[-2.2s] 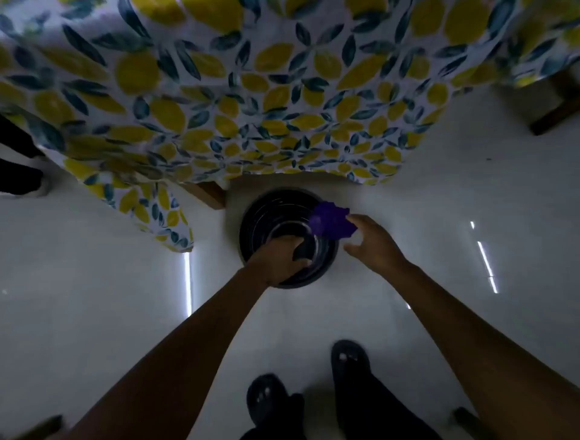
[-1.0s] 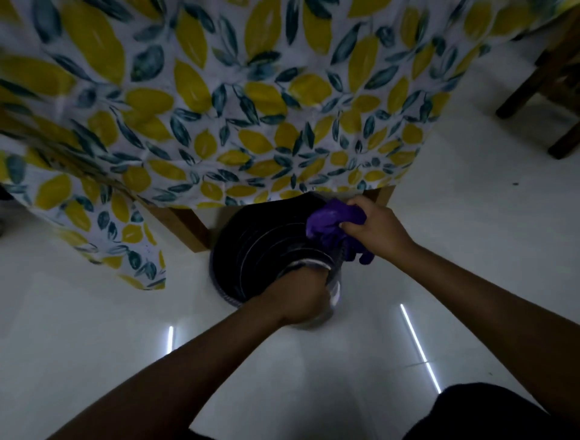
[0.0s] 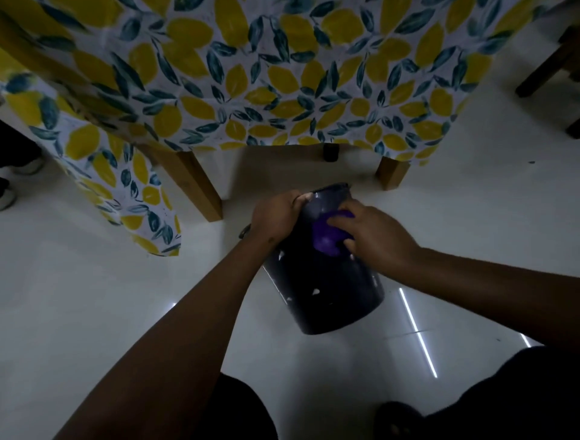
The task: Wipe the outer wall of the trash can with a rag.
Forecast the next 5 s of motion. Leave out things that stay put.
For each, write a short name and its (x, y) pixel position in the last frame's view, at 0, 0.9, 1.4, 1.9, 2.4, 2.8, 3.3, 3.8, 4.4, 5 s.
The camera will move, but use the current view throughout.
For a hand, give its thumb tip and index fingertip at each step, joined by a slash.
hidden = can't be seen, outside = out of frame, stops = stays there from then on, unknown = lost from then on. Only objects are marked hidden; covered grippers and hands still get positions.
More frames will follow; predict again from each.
black plastic trash can: (317, 263) (333, 247) (333, 248) (330, 243) (326, 239) (314, 245) (307, 244) (299, 236) (287, 239) (301, 244)
purple rag: (332, 233) (328, 225) (337, 215) (341, 232) (333, 227) (327, 258) (315, 244) (326, 244) (311, 267) (316, 236)
left hand: (308, 193)/(297, 211) (311, 168)/(297, 189) (313, 167)/(298, 187) (309, 166)/(298, 182) (308, 161)/(295, 181) (306, 175)/(291, 193) (298, 181)/(285, 196) (279, 185)/(285, 177) (293, 199)/(287, 181) (300, 200)/(294, 192)
right hand: (350, 248)/(330, 225) (351, 227)/(327, 207) (359, 214)/(338, 193) (360, 227)/(339, 206) (348, 218)/(332, 192) (344, 261)/(323, 245) (330, 250)/(312, 232) (347, 240)/(329, 224) (327, 277)/(307, 268) (332, 240)/(318, 224)

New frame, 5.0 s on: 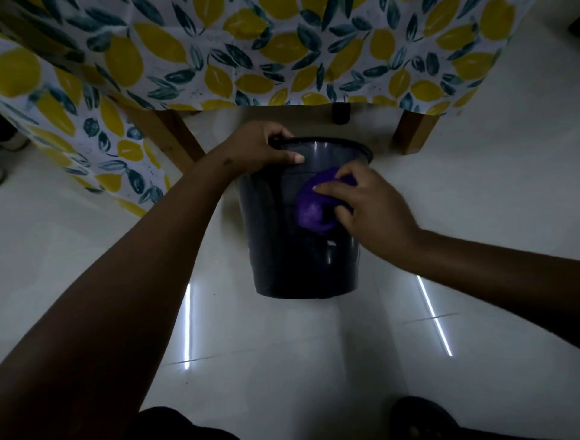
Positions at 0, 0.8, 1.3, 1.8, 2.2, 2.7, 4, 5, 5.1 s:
black plastic trash can: (304, 216) (302, 219) (306, 220) (308, 219) (293, 214) (291, 217) (318, 212) (310, 211) (310, 210)
purple rag: (320, 202) (317, 226) (312, 223) (295, 226) (304, 275) (295, 244) (317, 186) (327, 252) (326, 241)
left hand: (299, 158)/(292, 150) (296, 158)/(285, 155) (302, 160)/(291, 157) (304, 157)/(302, 148) (274, 158)/(269, 153) (284, 149)/(276, 152) (312, 145)/(303, 150) (291, 151)/(290, 148) (293, 148)/(289, 146)
right hand: (340, 207)/(321, 187) (338, 217)/(315, 201) (333, 214)/(310, 200) (305, 225)/(286, 214) (317, 294)/(293, 279) (306, 253)/(285, 244) (338, 177)/(317, 157) (349, 244)/(326, 230) (350, 236)/(328, 223)

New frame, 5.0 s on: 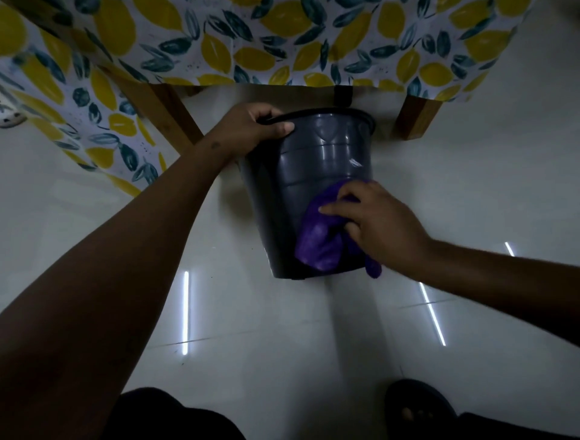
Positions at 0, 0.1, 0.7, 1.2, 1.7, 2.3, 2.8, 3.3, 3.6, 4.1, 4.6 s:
black plastic trash can: (310, 191) (309, 190) (308, 191) (302, 192) (307, 200) (306, 199) (304, 199) (302, 198) (297, 203) (325, 192) (333, 196)
purple rag: (326, 231) (325, 221) (310, 228) (333, 178) (311, 204) (313, 197) (312, 206) (307, 264) (313, 227) (352, 198) (340, 157)
left hand: (291, 127)/(290, 125) (293, 123)/(289, 123) (295, 126)/(292, 123) (295, 124)/(288, 117) (310, 136)/(291, 127) (305, 135)/(290, 130) (296, 137)/(293, 130) (291, 135)/(290, 122) (306, 120)/(282, 135) (300, 132)/(306, 122) (312, 129)/(312, 128)
right hand: (349, 223)/(326, 210) (350, 216)/(327, 202) (328, 231)/(305, 221) (356, 164)/(330, 147) (328, 200)/(307, 182) (333, 186)/(315, 166) (336, 198)/(314, 178) (327, 270)/(301, 258) (341, 217)/(313, 201) (375, 186)/(350, 171) (362, 142)/(344, 122)

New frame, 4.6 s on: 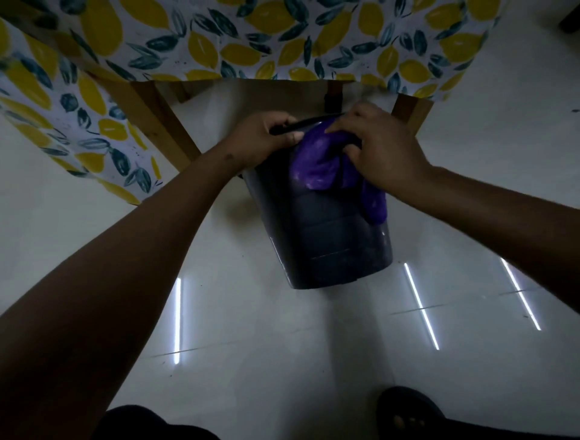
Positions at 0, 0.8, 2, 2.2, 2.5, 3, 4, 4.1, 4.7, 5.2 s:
black plastic trash can: (322, 201) (313, 194) (309, 209) (307, 214) (308, 206) (302, 208) (299, 211) (301, 210) (284, 203) (285, 207)
purple rag: (328, 163) (313, 254) (315, 217) (306, 234) (310, 204) (317, 186) (309, 235) (321, 198) (314, 236) (325, 181)
left hand: (300, 135)/(301, 134) (293, 135)/(297, 126) (300, 148)/(296, 135) (308, 157)/(300, 146) (303, 146)/(296, 139) (291, 150)/(285, 139) (286, 149)/(276, 146) (285, 147)/(275, 145) (276, 142)/(276, 120) (278, 138)/(273, 136)
right hand: (349, 148)/(332, 129) (333, 271)/(305, 258) (337, 219)/(314, 201) (322, 232)/(298, 217) (334, 204)/(311, 186) (340, 181)/(321, 162) (334, 227)/(307, 210) (343, 189)/(324, 169) (332, 232)/(310, 221) (356, 172)/(331, 150)

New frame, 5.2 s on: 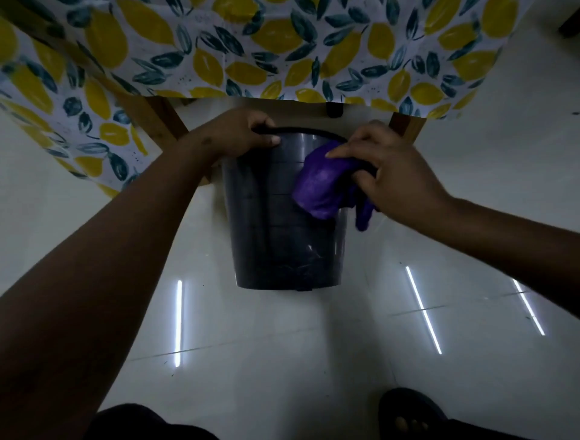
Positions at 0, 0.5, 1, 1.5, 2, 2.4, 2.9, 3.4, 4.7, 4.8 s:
black plastic trash can: (287, 208) (292, 211) (294, 206) (293, 209) (290, 217) (292, 220) (312, 215) (310, 212) (302, 202) (298, 203)
purple rag: (327, 181) (299, 241) (294, 260) (293, 251) (299, 242) (304, 233) (318, 186) (313, 206) (304, 216) (318, 186)
left hand: (281, 140)/(276, 138) (296, 142)/(277, 139) (284, 141)/(266, 141) (277, 145)/(263, 144) (273, 154)/(279, 141) (304, 149)/(282, 150) (301, 144)/(302, 143) (294, 141)/(293, 144) (305, 128)/(285, 139) (295, 129)/(276, 139)
right hand: (358, 173)/(333, 151) (316, 246)/(290, 232) (312, 268)/(285, 254) (317, 257)/(289, 243) (321, 239)/(297, 226) (327, 225)/(302, 211) (334, 176)/(324, 152) (332, 195)/(314, 179) (328, 209)/(302, 193) (344, 178)/(322, 159)

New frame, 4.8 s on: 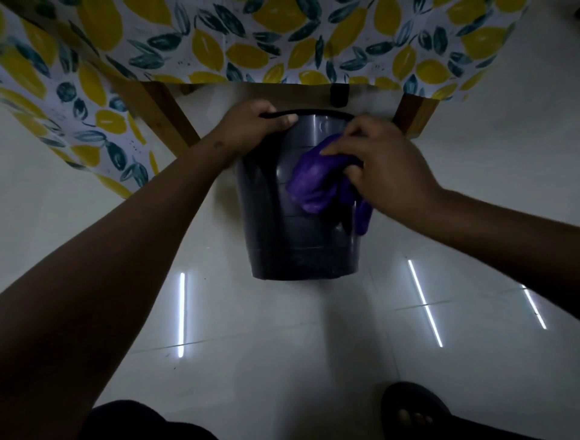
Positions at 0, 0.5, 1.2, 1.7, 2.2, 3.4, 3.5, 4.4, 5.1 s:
black plastic trash can: (301, 194) (310, 197) (301, 193) (308, 200) (285, 200) (296, 205) (295, 206) (304, 191) (302, 189)
purple rag: (322, 177) (323, 186) (320, 239) (306, 180) (302, 216) (305, 236) (304, 249) (308, 242) (320, 247)
left hand: (298, 117)/(278, 127) (303, 119)/(288, 127) (279, 121)/(262, 128) (328, 128)/(322, 122) (293, 127)/(270, 134) (278, 131)/(269, 139) (279, 132)/(275, 136) (280, 121)/(257, 133) (282, 117)/(258, 131)
right hand: (350, 168)/(327, 148) (350, 178)/(330, 157) (349, 234)/(326, 219) (332, 174)/(312, 155) (338, 205)/(310, 186) (329, 232)/(305, 219) (324, 251)/(300, 239) (325, 247)/(301, 234) (337, 242)/(317, 228)

